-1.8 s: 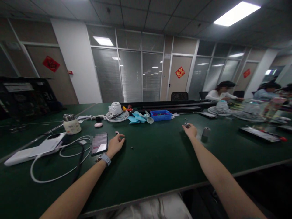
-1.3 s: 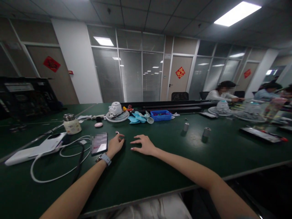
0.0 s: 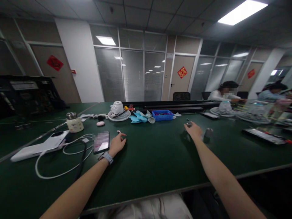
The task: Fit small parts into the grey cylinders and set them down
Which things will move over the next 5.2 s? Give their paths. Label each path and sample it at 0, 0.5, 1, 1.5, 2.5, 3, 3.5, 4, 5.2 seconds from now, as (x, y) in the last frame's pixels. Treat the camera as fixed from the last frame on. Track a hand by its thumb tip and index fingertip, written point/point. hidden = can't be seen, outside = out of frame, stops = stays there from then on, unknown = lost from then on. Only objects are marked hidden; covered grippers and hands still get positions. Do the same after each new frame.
grey metal cylinder: (188, 125) (158, 129) (141, 142) (140, 142) (176, 122) (188, 127) (188, 127) (188, 127) (145, 134)
small dark metal part: hidden hidden hidden (139, 137) (130, 147) (130, 147) (130, 147) (187, 122) hidden
left hand: (125, 139)/(126, 136) (126, 139)/(126, 136) (137, 137)/(137, 135) (138, 136)/(139, 136) (127, 137)/(128, 136) (126, 138)/(127, 136) (126, 139)/(127, 137) (126, 139)/(127, 137) (132, 136)/(132, 135)
right hand: (186, 125)/(190, 123) (157, 133)/(157, 128) (138, 148)/(137, 141) (138, 148)/(138, 141) (171, 122)/(174, 120) (182, 123)/(189, 119) (130, 148)/(130, 146) (188, 122)/(188, 122) (145, 137)/(146, 134)

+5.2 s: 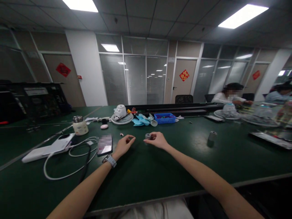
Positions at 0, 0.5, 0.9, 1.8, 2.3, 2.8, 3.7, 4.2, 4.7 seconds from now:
grey metal cylinder: (148, 137) (142, 147) (143, 145) (187, 128) (189, 131) (189, 131) (189, 131) (179, 128) (143, 145)
small dark metal part: hidden hidden (136, 144) (134, 148) (134, 148) (147, 136) (190, 126) hidden hidden
left hand: (134, 139)/(134, 138) (143, 143)/(143, 143) (136, 143)/(135, 143) (131, 142)/(131, 140) (129, 142)/(130, 140) (129, 142)/(130, 140) (129, 142)/(130, 140) (129, 142)/(130, 140) (142, 143)/(143, 142)
right hand: (147, 140)/(148, 137) (139, 152)/(140, 148) (140, 151)/(141, 144) (182, 127)/(185, 127) (160, 132)/(161, 127) (149, 136)/(148, 135) (189, 127)/(190, 127) (173, 129)/(176, 128) (140, 151)/(141, 147)

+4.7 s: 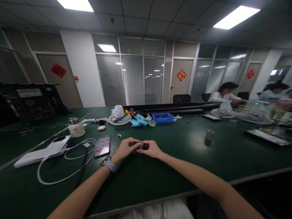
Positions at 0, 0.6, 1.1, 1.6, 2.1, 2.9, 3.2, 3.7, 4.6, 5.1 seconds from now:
grey metal cylinder: (141, 146) (141, 146) (175, 126) (185, 130) (185, 130) (185, 130) (185, 130) (187, 130) (142, 147) (141, 146)
small dark metal part: hidden (133, 149) (132, 150) (132, 150) (131, 150) (185, 125) (185, 125) hidden hidden (138, 137)
left hand: (140, 144)/(141, 142) (132, 148)/(134, 148) (130, 140)/(130, 139) (129, 142)/(128, 140) (129, 143)/(128, 140) (129, 143)/(129, 140) (129, 143)/(129, 141) (130, 143)/(129, 141) (137, 141)/(137, 140) (137, 139)/(138, 139)
right hand: (139, 152)/(139, 148) (139, 153)/(138, 146) (170, 126)/(173, 125) (180, 127)/(187, 123) (132, 152)/(131, 150) (185, 125)/(186, 126) (186, 126)/(186, 126) (183, 130)/(187, 129) (139, 153)/(139, 144) (139, 153)/(140, 145)

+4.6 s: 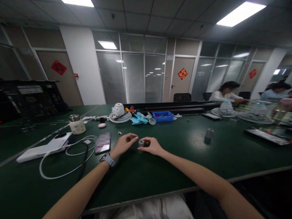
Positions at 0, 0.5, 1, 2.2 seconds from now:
grey metal cylinder: (141, 144) (141, 144) (142, 143) (187, 128)
small dark metal part: hidden (138, 134) (133, 145) (132, 148)
left hand: (137, 139)/(137, 137) (137, 136)/(138, 136) (132, 145)/(134, 144) (128, 140)/(129, 138)
right hand: (139, 150)/(139, 141) (139, 150)/(140, 142) (140, 149)/(140, 141) (131, 149)/(132, 146)

